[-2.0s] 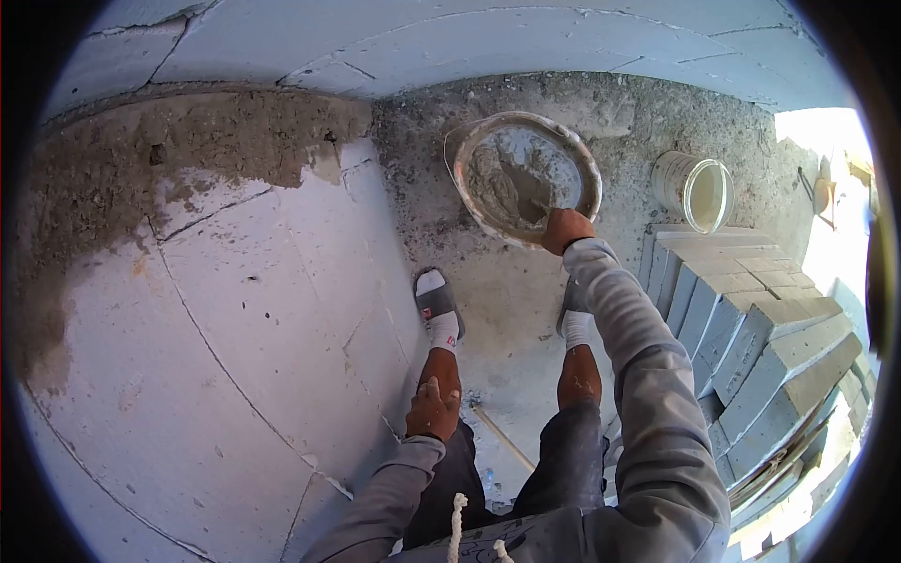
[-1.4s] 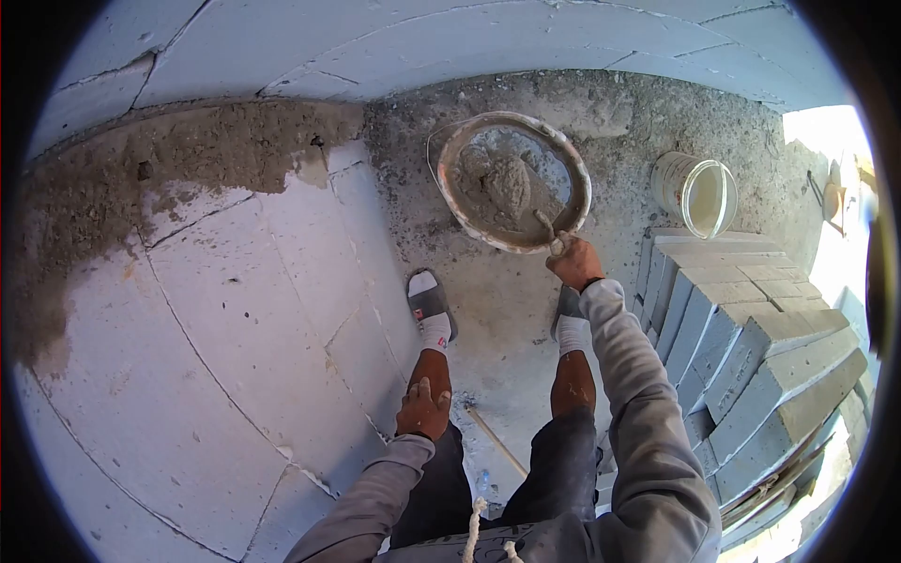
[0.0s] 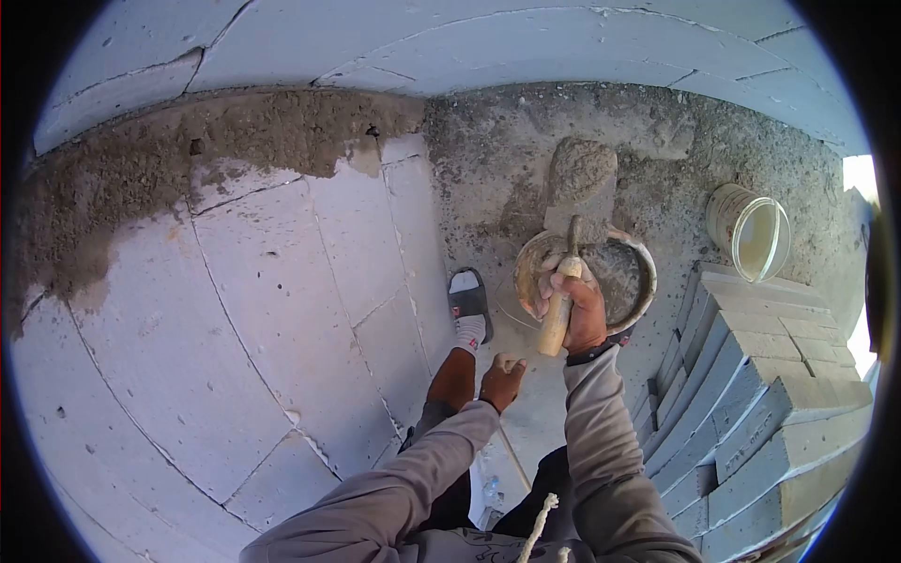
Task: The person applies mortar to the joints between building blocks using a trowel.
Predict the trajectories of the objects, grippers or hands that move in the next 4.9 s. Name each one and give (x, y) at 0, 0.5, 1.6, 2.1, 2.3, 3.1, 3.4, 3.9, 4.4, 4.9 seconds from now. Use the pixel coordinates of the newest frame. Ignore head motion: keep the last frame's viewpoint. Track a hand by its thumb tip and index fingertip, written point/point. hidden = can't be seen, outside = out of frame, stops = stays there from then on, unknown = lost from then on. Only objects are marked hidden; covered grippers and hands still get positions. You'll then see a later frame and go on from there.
wooden-handled steel trowel: (576, 229) (318, 211) (393, 186) (463, 204) (569, 230) (401, 178) (371, 201) (546, 224) (415, 205) (407, 170)
left hand: (525, 365)/(516, 357) (424, 415)/(419, 400) (430, 401)/(421, 389) (437, 402)/(426, 389) (434, 400)/(423, 386) (426, 403)/(417, 387) (425, 408)/(413, 391) (429, 399)/(419, 384) (409, 403)/(396, 396) (432, 398)/(421, 385)
right hand: (558, 283)/(549, 272) (320, 270)/(336, 241) (370, 218)/(381, 212) (438, 242)/(440, 238) (503, 239)/(518, 239) (377, 209)/(389, 205) (351, 249)/(363, 237) (472, 228)/(493, 228) (392, 245)/(403, 238) (413, 203)/(421, 210)

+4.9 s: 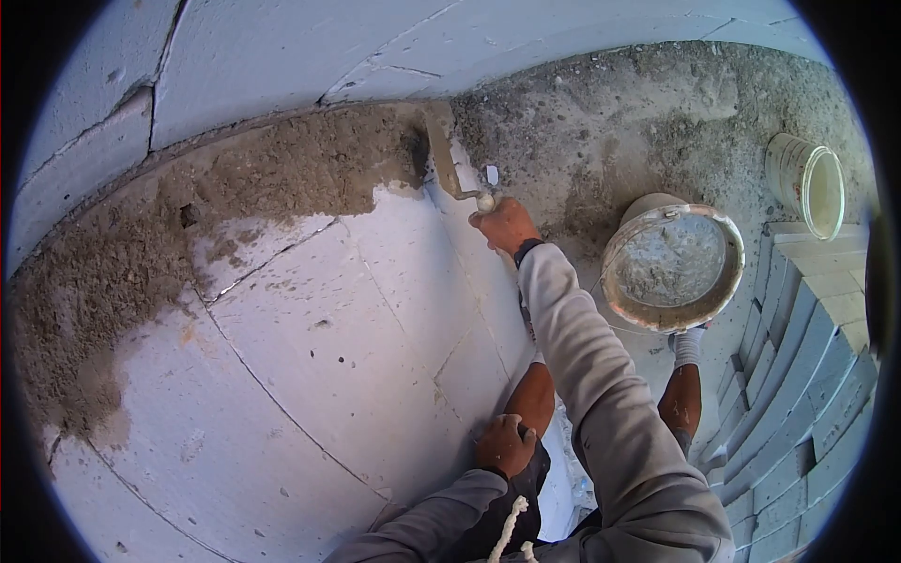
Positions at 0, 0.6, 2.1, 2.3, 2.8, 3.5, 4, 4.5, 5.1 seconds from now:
wooden-handled steel trowel: (458, 183) (440, 215) (434, 198) (434, 194) (546, 271) (679, 290) (716, 290) (666, 292) (675, 301)
left hand: (531, 432)/(517, 420) (535, 431)/(520, 418) (538, 430)/(522, 417) (540, 428)/(522, 416) (553, 430)/(534, 418) (565, 437)/(544, 426) (571, 437)/(549, 427) stops
right hand: (475, 221)/(484, 227) (486, 252)/(497, 245) (464, 221)/(474, 227) (469, 216)/(478, 218) (576, 334)/(588, 309) (690, 321)/(691, 315) (729, 321)/(730, 314) (680, 325)/(685, 322) (676, 356)/(679, 337)

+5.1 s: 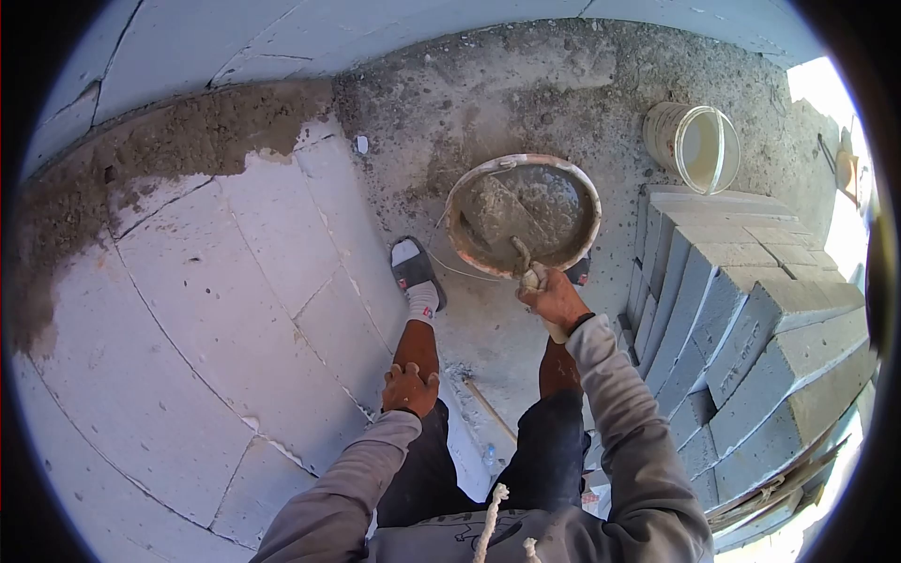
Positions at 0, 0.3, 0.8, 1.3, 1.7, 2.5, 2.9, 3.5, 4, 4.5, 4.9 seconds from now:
wooden-handled steel trowel: (517, 243) (481, 204) (253, 181) (389, 164) (329, 135) (400, 153) (554, 146) (547, 228) (547, 242) (539, 197) (431, 146)
left hand: (433, 377)/(412, 370) (422, 375)/(402, 368) (392, 378)/(381, 370) (400, 375)/(389, 371) (394, 370)/(385, 366) (401, 370)/(390, 365) (416, 373)/(402, 369) (427, 378)/(410, 371) (428, 378)/(410, 372) (424, 374)/(404, 369) (385, 367)/(374, 363)
right hand: (521, 296)/(525, 279) (483, 262)/(475, 251) (257, 241)/(271, 211) (368, 195)/(376, 197) (325, 171)/(340, 164) (397, 200)/(410, 190) (541, 201)/(560, 180) (562, 257)/(570, 250) (563, 282)/(567, 265) (532, 266)/(529, 241) (376, 193)/(401, 175)

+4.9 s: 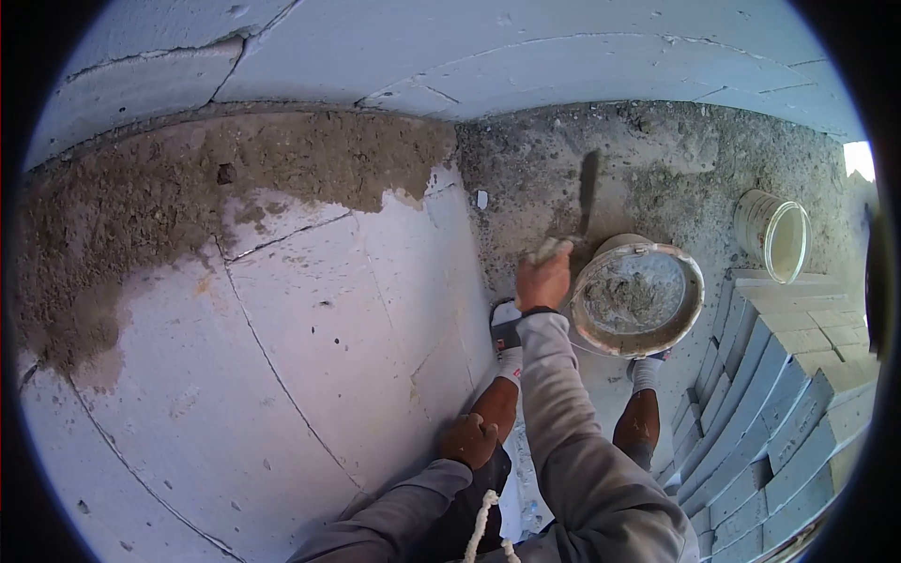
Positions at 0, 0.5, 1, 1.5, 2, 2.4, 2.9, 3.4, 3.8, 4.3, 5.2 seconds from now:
wooden-handled steel trowel: (581, 225) (512, 246) (466, 179) (415, 199) (437, 217) (424, 213) (454, 207) (407, 193) (291, 292) (434, 210) (641, 358)
left hand: (495, 430)/(480, 425) (502, 434)/(487, 429) (501, 426)/(487, 420) (503, 426)/(489, 420) (498, 425)/(483, 419) (501, 428)/(487, 423) (498, 425)/(484, 421) (499, 425)/(484, 420) (498, 427)/(484, 422) (497, 423)/(481, 419) (516, 474)/(496, 453)
right hand: (522, 262)/(547, 248) (497, 298)/(512, 285) (477, 205)/(485, 210) (439, 236)/(449, 224) (450, 253)/(455, 247) (443, 249)/(451, 251) (466, 246)/(471, 241) (426, 226)/(433, 221) (370, 312)/(372, 283) (440, 248)/(444, 248) (634, 398)/(646, 383)

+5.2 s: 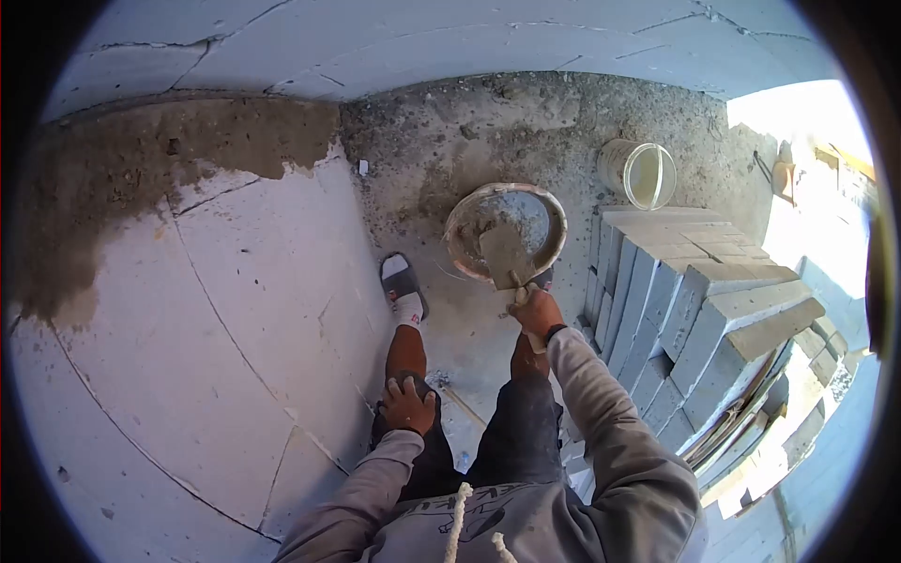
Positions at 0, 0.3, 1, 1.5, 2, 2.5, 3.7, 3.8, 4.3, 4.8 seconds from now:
wooden-handled steel trowel: (511, 273) (546, 239) (532, 257) (612, 275) (251, 347) (544, 242) (530, 225) (197, 224) (397, 252) (278, 151)
left hand: (427, 395)/(405, 380) (430, 390)/(409, 377) (435, 387)/(415, 378) (443, 398)/(429, 385) (407, 414)/(399, 401) (440, 392)/(434, 387) (394, 425)/(386, 411) (364, 428)/(360, 416) (442, 466)/(438, 449) (366, 467)/(367, 455)
right hand: (512, 306)/(521, 295) (539, 267)/(551, 260) (539, 291)/(543, 275) (561, 312)/(572, 293) (287, 424)/(286, 385) (535, 268)/(543, 264) (443, 264)/(473, 247) (242, 328)/(257, 291) (371, 314)/(386, 295) (261, 164)/(266, 183)

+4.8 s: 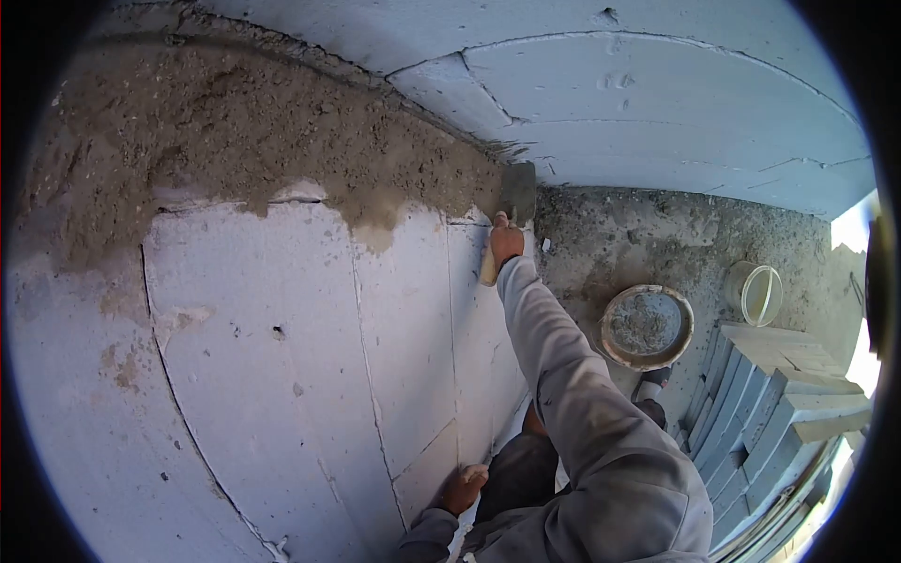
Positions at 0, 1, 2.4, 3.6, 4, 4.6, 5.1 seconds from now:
wooden-handled steel trowel: (512, 211) (423, 217) (439, 197) (40, 261) (321, 524) (686, 370) (587, 330)
left hand: (485, 476)/(487, 469) (484, 472)/(486, 463) (478, 486)/(482, 474) (470, 477)/(478, 465) (471, 481)/(476, 469) (489, 535)/(480, 517) outside
right hand: (499, 215)/(494, 230) (390, 240)/(395, 270) (399, 214)/(413, 224) (48, 317)/(95, 305) outside/(374, 540) (670, 411)/(683, 392) (586, 376)/(596, 363)

